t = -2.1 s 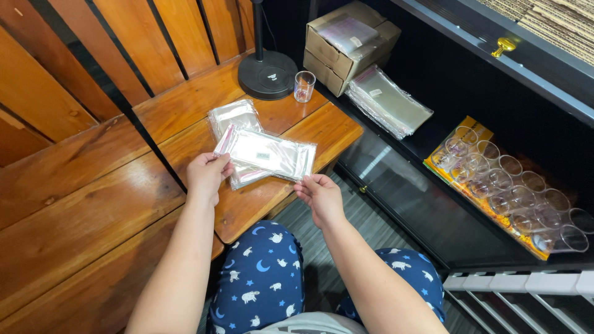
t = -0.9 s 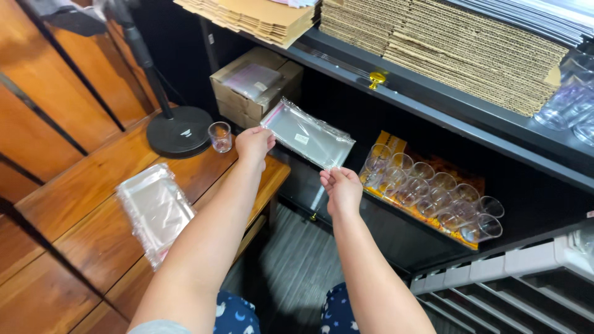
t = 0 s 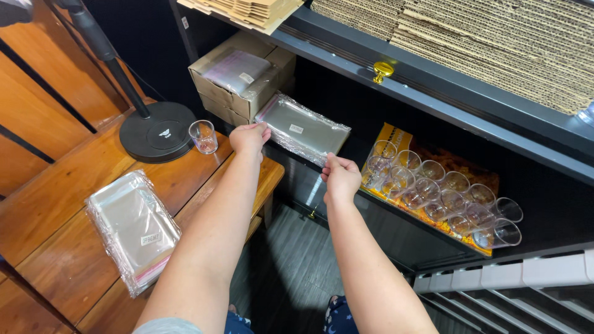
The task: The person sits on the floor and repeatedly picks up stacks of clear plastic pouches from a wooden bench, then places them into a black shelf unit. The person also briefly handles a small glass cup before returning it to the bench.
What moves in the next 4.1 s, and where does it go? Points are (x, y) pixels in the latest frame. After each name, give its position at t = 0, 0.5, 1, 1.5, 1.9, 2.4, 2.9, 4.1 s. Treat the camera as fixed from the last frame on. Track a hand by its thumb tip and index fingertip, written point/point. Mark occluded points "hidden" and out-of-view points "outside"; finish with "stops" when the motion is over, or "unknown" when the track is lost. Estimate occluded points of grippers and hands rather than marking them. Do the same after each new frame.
pack of clear plastic pouches: (134, 230) (134, 230) (134, 230) (134, 230) (132, 229) (146, 244) (164, 233) (171, 225)
left hand: (264, 122)/(259, 126) (255, 141)/(254, 143) (123, 243)/(118, 241) (152, 285)/(145, 266) (152, 276)/(155, 263) (184, 267)/(192, 257) (121, 254)/(101, 238) (113, 244)/(103, 240)
right hand: (331, 155)/(332, 160) (326, 167)/(321, 176) (248, 220)/(248, 229) (192, 266)/(192, 264) (193, 265)/(193, 260) (188, 256)/(188, 261) (203, 252)/(210, 256) (222, 239)/(226, 237)

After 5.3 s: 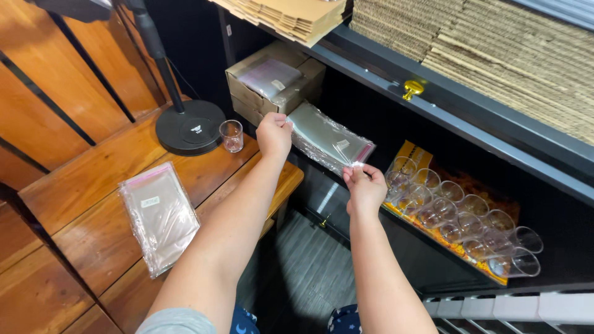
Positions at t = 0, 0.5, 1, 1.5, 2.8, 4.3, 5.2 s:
pack of clear plastic pouches: (160, 216) (160, 216) (160, 216) (160, 216) (152, 223) (195, 222) (277, 163)
left hand: (288, 123)/(283, 118) (291, 127)/(287, 125) (290, 134)/(286, 128) (172, 206)/(168, 197) (171, 265)/(172, 253) (145, 230)/(138, 224) (226, 157)/(218, 150)
right hand: (359, 167)/(360, 166) (356, 164)/(362, 167) (360, 169)/(362, 171) (316, 201)/(321, 199) (202, 265)/(206, 250) (240, 246)/(244, 238) (313, 202)/(318, 193)

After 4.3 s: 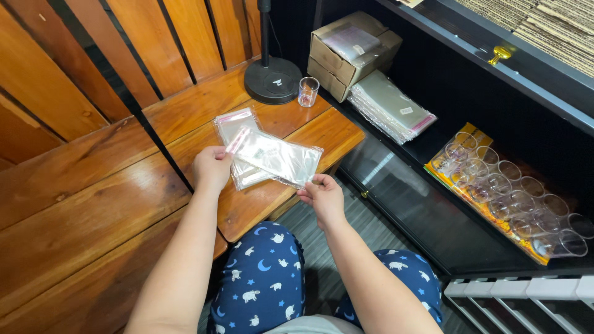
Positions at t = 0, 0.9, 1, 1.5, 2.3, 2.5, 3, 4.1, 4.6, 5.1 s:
pack of clear plastic pouches: (274, 156) (350, 117) (369, 111) (409, 102) (398, 105) stops
pack of clear plastic pouches: (237, 127) (237, 127) (237, 127) (237, 127) (237, 127) (237, 127) (237, 127) (237, 127) (253, 142) (278, 153)
left hand: (231, 157)/(225, 152) (310, 104)/(301, 99) (329, 103)/(319, 98) (381, 95)/(371, 92) (376, 101)/(365, 98) (376, 99)/(364, 98) (322, 116)/(318, 112) (256, 188)/(253, 172) (265, 174)/(266, 171) (284, 178)/(288, 168)
right hand: (307, 183)/(310, 179) (375, 158)/(381, 151) (392, 152)/(398, 148) (429, 137)/(435, 134) (423, 129)/(433, 129) (424, 128)/(434, 128) (403, 135)/(409, 132) (284, 187)/(283, 182) (283, 185)/(282, 182) (301, 179)/(300, 177)

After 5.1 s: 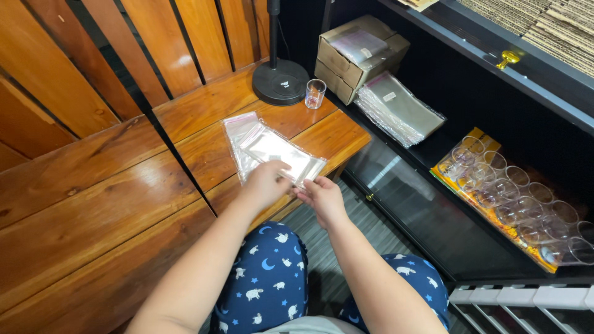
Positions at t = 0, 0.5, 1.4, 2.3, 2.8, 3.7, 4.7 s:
pack of clear plastic pouches: (282, 154) (286, 155) (319, 141) (409, 104) (407, 103) stops
pack of clear plastic pouches: (241, 135) (241, 135) (241, 135) (241, 135) (241, 135) (241, 135) (267, 160)
left hand: (287, 179)/(292, 169) (258, 153)/(244, 145) (286, 142)/(277, 132) (377, 93)/(369, 90) (374, 96)/(366, 94) (278, 141)/(273, 137) (302, 199)/(303, 196)
right hand: (304, 181)/(303, 179) (311, 181)/(316, 179) (351, 174)/(354, 165) (432, 138)/(435, 134) (430, 131)/(439, 130) (340, 167)/(342, 163) (301, 189)/(302, 188)

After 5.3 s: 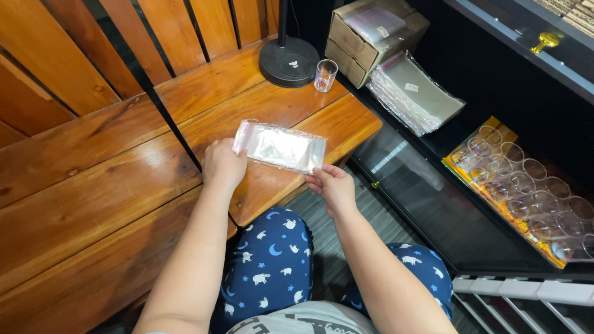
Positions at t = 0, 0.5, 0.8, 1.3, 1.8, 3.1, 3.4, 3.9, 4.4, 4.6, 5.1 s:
pack of clear plastic pouches: (280, 147) (290, 146) (293, 148) (310, 132) (400, 98) (419, 88) stops
left hand: (245, 152)/(235, 146) (253, 159)/(244, 150) (257, 163)/(251, 157) (267, 141)/(264, 133) (354, 82)/(348, 80) (389, 84)/(379, 79) (401, 89)/(393, 83) (396, 95)/(391, 92) (404, 88)/(398, 92) (404, 85)/(397, 90) (342, 98)/(340, 96)
right hand: (314, 168)/(316, 167) (334, 161)/(332, 161) (333, 166)/(335, 165) (348, 162)/(354, 157) (424, 145)/(432, 143) (443, 118)/(450, 120) (443, 119)/(452, 118) (422, 125)/(418, 125) (411, 129)/(414, 121) (409, 128)/(414, 120) (371, 122)/(370, 117)

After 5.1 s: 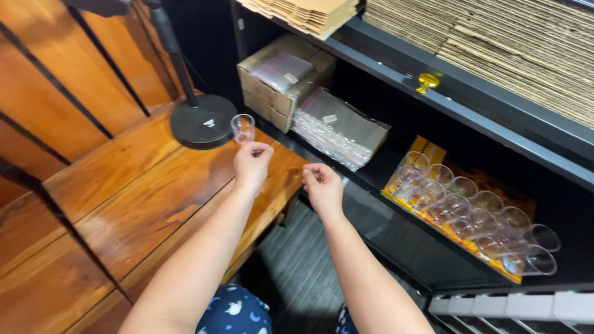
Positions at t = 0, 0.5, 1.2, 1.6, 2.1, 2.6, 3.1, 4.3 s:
small clear glass cup: (243, 129) (243, 129) (260, 137) (322, 160) (369, 176) (380, 167) (382, 164) (390, 162)
left hand: (272, 150)/(269, 148) (246, 138)/(231, 120) (264, 145)/(251, 130) (324, 169)/(313, 151) (370, 186)/(357, 171) (380, 177)/(368, 164) (377, 175)/(367, 163) (365, 179)/(364, 173)
right hand: (306, 172)/(303, 167) (253, 151)/(268, 135) (262, 153)/(271, 136) (320, 174)/(332, 162) (367, 190)/(379, 178) (371, 187)/(389, 173) (370, 185)/(385, 173) (364, 187)/(368, 172)

